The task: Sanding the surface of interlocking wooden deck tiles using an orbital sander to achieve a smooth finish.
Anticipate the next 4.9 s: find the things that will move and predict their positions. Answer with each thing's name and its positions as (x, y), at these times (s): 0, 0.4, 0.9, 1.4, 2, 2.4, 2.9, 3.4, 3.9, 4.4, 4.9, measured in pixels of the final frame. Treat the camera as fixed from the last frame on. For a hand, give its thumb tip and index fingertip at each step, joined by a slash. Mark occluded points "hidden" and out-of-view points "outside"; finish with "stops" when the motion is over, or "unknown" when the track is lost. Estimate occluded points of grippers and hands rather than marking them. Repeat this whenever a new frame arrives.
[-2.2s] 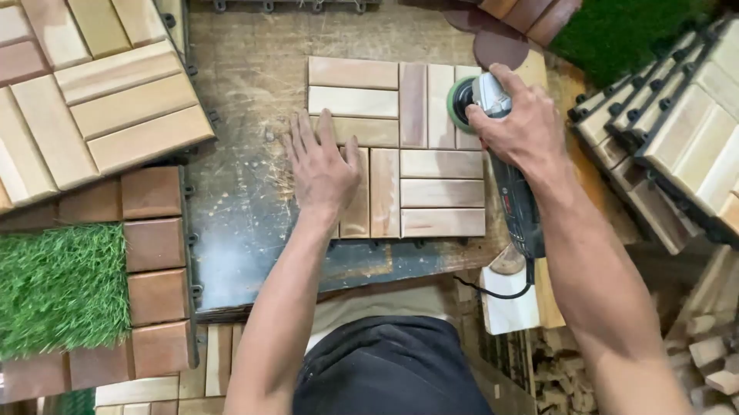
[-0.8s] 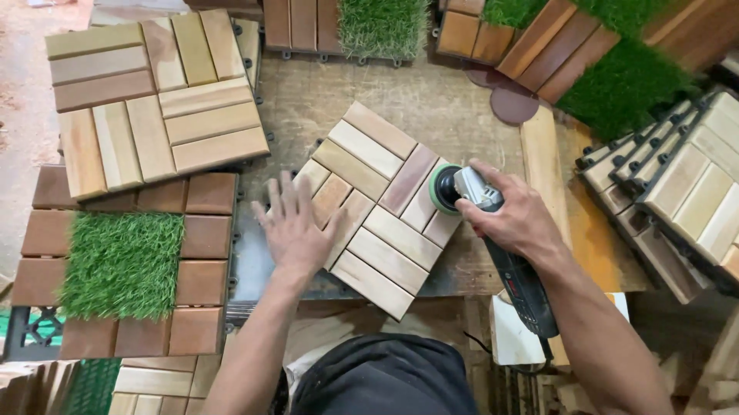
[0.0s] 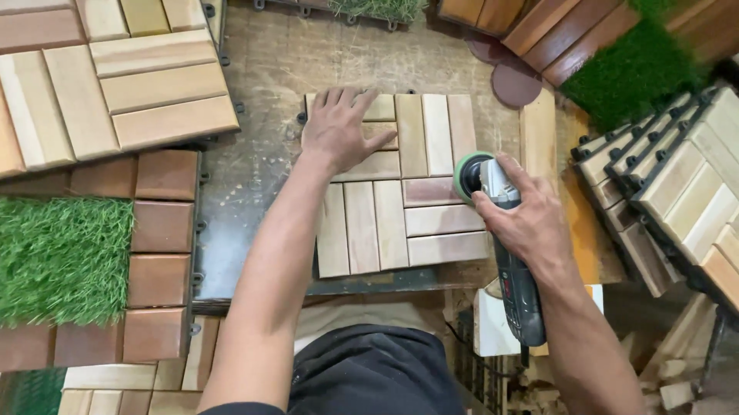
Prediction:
electric sander with green pad: (507, 236) (481, 233) (442, 232) (476, 233) (497, 233) (500, 234) (500, 238) (495, 238) (455, 231) (453, 238) (492, 239)
left hand: (396, 136)/(376, 92) (383, 117)/(358, 87) (375, 115)/(356, 91) stops
right hand: (475, 197)/(502, 158) (453, 193)/(476, 152) (411, 205)/(430, 155) (449, 194)/(474, 154) (476, 189)/(504, 154) (482, 190)/(512, 156) (484, 191)/(517, 161) (478, 193)/(510, 160) (429, 195)/(458, 156) (426, 206)/(452, 163) (472, 196)/(502, 160)

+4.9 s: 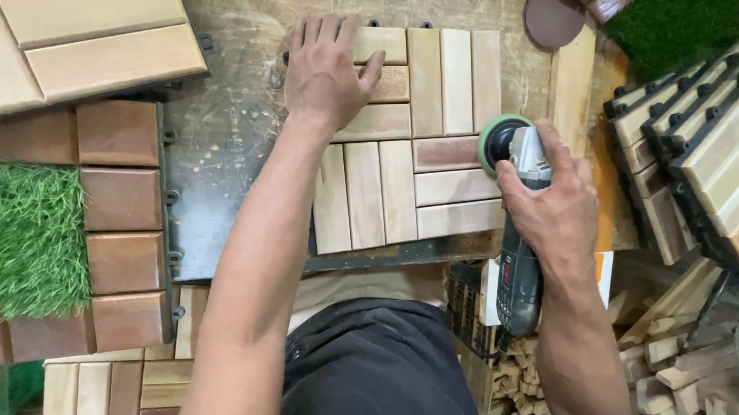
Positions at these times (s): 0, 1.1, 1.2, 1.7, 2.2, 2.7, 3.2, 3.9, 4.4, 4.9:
electric sander with green pad: (523, 217) (506, 250) (504, 249) (488, 251) (473, 253) (484, 251) (505, 249) (533, 246) (520, 249) (474, 251)
right hand: (505, 166)/(543, 121) (484, 211)/(522, 162) (480, 212)/(518, 162) (459, 218)/(493, 166) (440, 225)/(474, 169) (453, 221)/(487, 166) (482, 211)/(517, 161) (514, 205)/(555, 160) (498, 209)/(535, 164) (442, 220)/(477, 163)

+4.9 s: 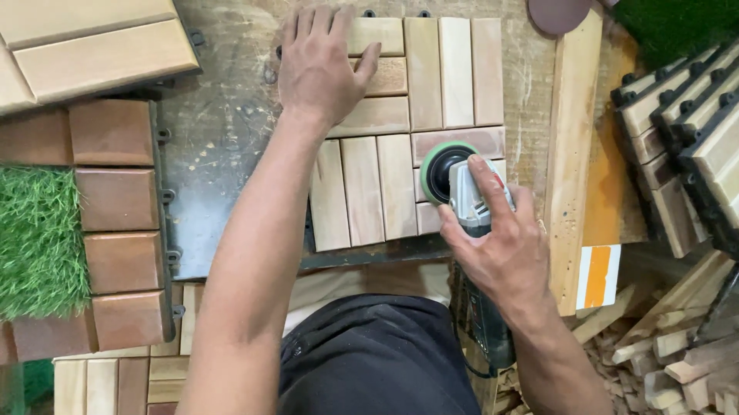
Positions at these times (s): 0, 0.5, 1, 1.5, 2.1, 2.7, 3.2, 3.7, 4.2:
electric sander with green pad: (475, 247) (495, 244) (532, 241) (546, 293) (530, 273) (497, 292) (478, 293) (538, 275) (495, 271)
right hand: (441, 216)/(477, 157) (468, 209)/(504, 153) (514, 199)/(557, 153) (544, 250)/(590, 220) (512, 239)/(551, 192) (469, 266)/(498, 209) (448, 270)/(471, 211) (521, 231)/(557, 187) (467, 236)/(498, 179)

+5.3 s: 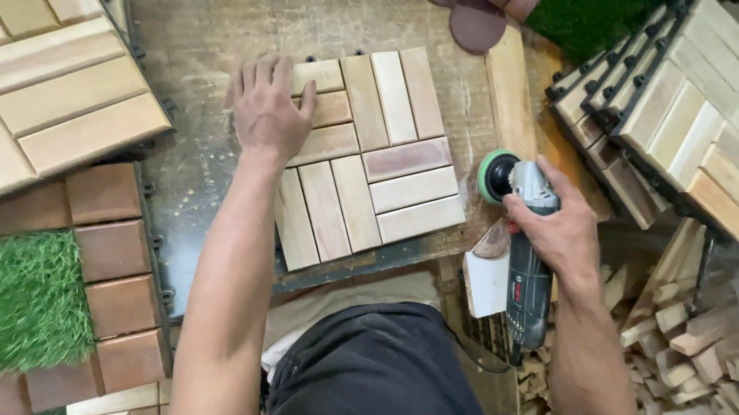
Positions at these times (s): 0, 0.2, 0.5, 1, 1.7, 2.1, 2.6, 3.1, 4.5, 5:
electric sander with green pad: (528, 240) (549, 227) (530, 218) (505, 220) (488, 203) (430, 198) (459, 199) (470, 208) (437, 247) (428, 240)
left hand: (312, 83)/(291, 67) (319, 101)/(285, 64) (344, 173)/(298, 135) (343, 212)/(283, 180) (337, 211)/(283, 178) (337, 210)/(285, 175) (320, 203)/(285, 170) (321, 203)/(286, 171) (308, 204)/(286, 171) (304, 204)/(285, 173)
right hand: (510, 199)/(540, 160) (539, 184)/(586, 153) (557, 154)/(526, 158) (538, 172)/(490, 176) (449, 174)/(504, 140) (386, 177)/(439, 138) (421, 177)/(471, 147) (436, 182)/(491, 157) (405, 245)/(449, 195) (395, 237)/(437, 191)

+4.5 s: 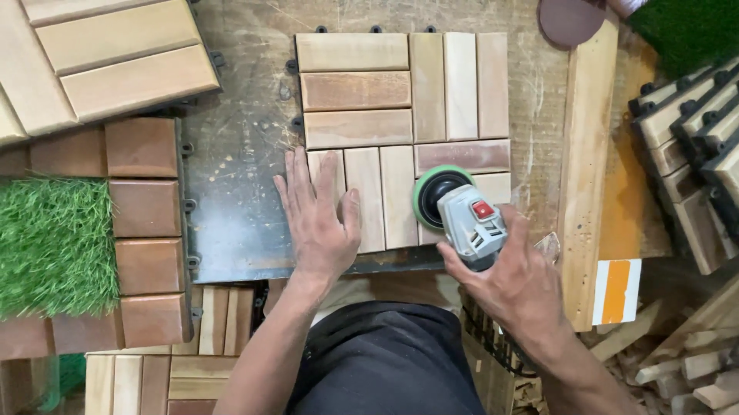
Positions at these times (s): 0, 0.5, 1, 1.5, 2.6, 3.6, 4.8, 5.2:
electric sander with green pad: (480, 263) (473, 254) (541, 275) (513, 290) (550, 231) (465, 251) (427, 242) (422, 255)
left hand: (350, 192)/(332, 153) (345, 192)/(331, 154) (378, 193)/(334, 149) (383, 195)/(355, 148) (375, 194)/(357, 150) (344, 192)/(314, 153) (297, 206)/(298, 152) (266, 208)/(295, 150)
right hand: (446, 255)/(504, 208) (438, 244)/(493, 202) (508, 254)/(570, 238) (479, 277)/(536, 241) (521, 199)/(580, 184) (430, 248)/(481, 201) (393, 244)/(437, 192) (385, 262)/(426, 201)

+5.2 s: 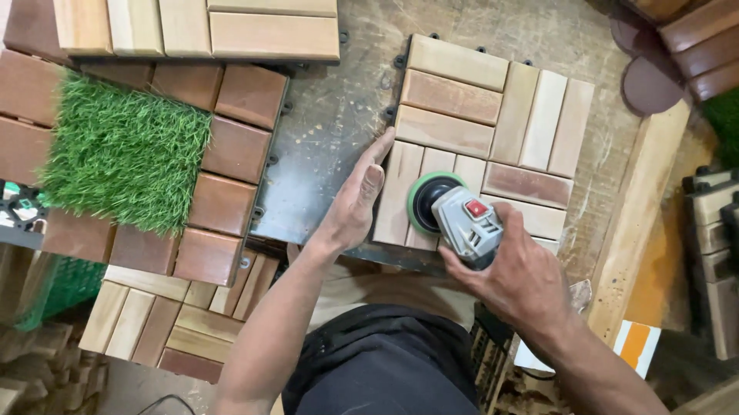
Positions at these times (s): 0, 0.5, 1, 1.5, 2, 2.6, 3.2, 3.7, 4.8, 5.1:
electric sander with green pad: (479, 261) (478, 217) (463, 253) (449, 263) (449, 247) (441, 254) (448, 212) (500, 196) (621, 176) (642, 145)
left hand: (375, 172)/(392, 132) (366, 171)/(382, 126) (360, 169)/(380, 127) (312, 182)/(333, 137) (320, 199)/(329, 149) (305, 203)/(322, 152) (292, 197)/(321, 152) (356, 183)/(342, 153) (466, 171)/(431, 110) (469, 172)/(432, 112)
right hand: (443, 258)/(494, 212) (441, 211)/(492, 167) (430, 251)/(478, 201) (415, 267)/(460, 210) (411, 247)/(459, 193) (404, 256)/(450, 198) (411, 215)/(457, 160) (455, 171)/(514, 139) (589, 131)/(653, 123) (626, 89)/(696, 82)

